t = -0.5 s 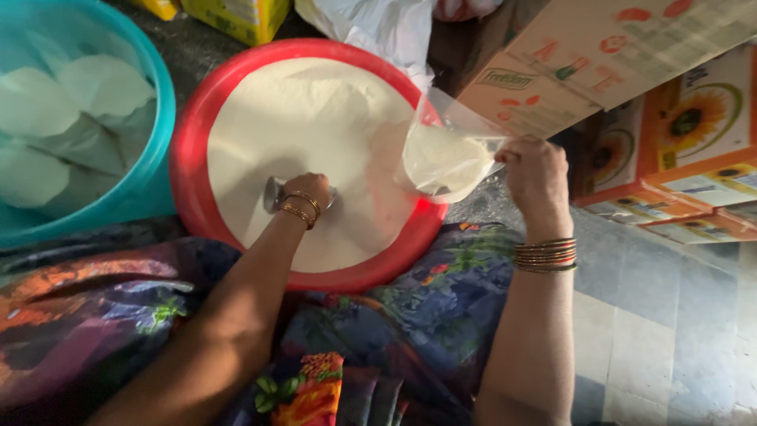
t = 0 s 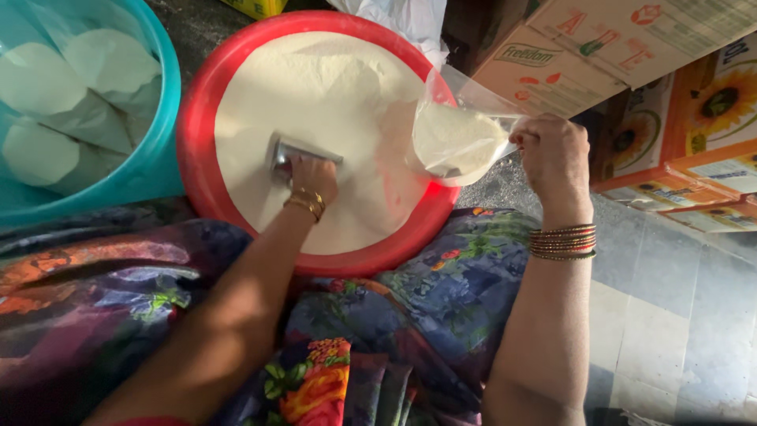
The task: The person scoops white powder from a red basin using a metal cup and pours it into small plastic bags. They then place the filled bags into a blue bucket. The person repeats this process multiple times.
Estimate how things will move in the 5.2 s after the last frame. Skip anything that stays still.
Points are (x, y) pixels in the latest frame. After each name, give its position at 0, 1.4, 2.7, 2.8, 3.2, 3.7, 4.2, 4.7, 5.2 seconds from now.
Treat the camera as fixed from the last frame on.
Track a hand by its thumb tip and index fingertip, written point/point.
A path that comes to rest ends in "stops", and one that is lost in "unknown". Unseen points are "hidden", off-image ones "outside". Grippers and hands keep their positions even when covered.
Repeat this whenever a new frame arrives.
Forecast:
metal cup: (304, 160) (301, 158) (389, 59) (398, 61) (420, 39) (365, 24) (302, 186) stops
clear plastic bag of white powder: (457, 135) (457, 139) (458, 140) (459, 142) (464, 145) (461, 141) (452, 149) (459, 155) (504, 179)
left hand: (327, 173)/(324, 170) (302, 197)/(296, 191) (415, 78)/(396, 54) (424, 93)/(409, 71) (449, 108)/(446, 109) (414, 94)/(428, 73) (396, 150)/(414, 119) (405, 128)/(404, 132) (465, 143)/(456, 151)
right hand: (524, 134)/(516, 132) (521, 130)/(510, 133) (515, 131)/(506, 134) (514, 133)/(505, 134) (511, 131)/(503, 136) (521, 133)/(512, 138) (512, 149)/(503, 145) (523, 154)/(515, 152) (586, 158)/(583, 147)

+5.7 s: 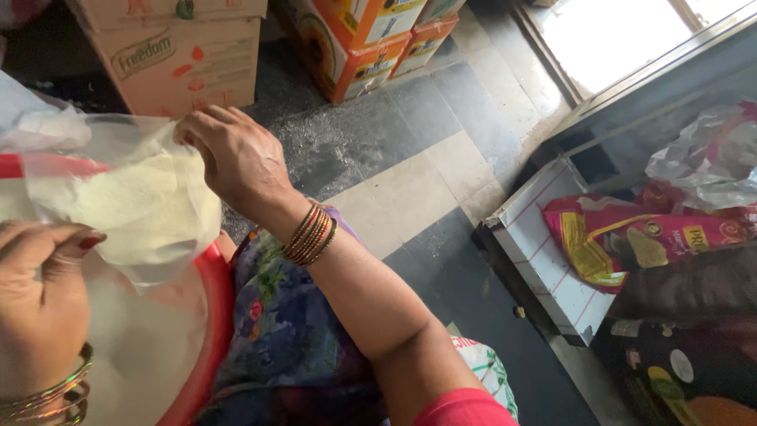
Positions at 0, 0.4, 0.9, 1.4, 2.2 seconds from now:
clear plastic bag of white powder: (140, 204) (139, 205) (122, 181) (87, 196) hidden
left hand: (73, 243)/(92, 244) (80, 227)/(92, 226) (82, 199)/(83, 203) (20, 221)/(26, 222) unknown
right hand: (196, 140)/(188, 139) (196, 159)/(175, 152) (194, 121)/(180, 121) (160, 120)/(146, 120) (46, 166)/(32, 146)

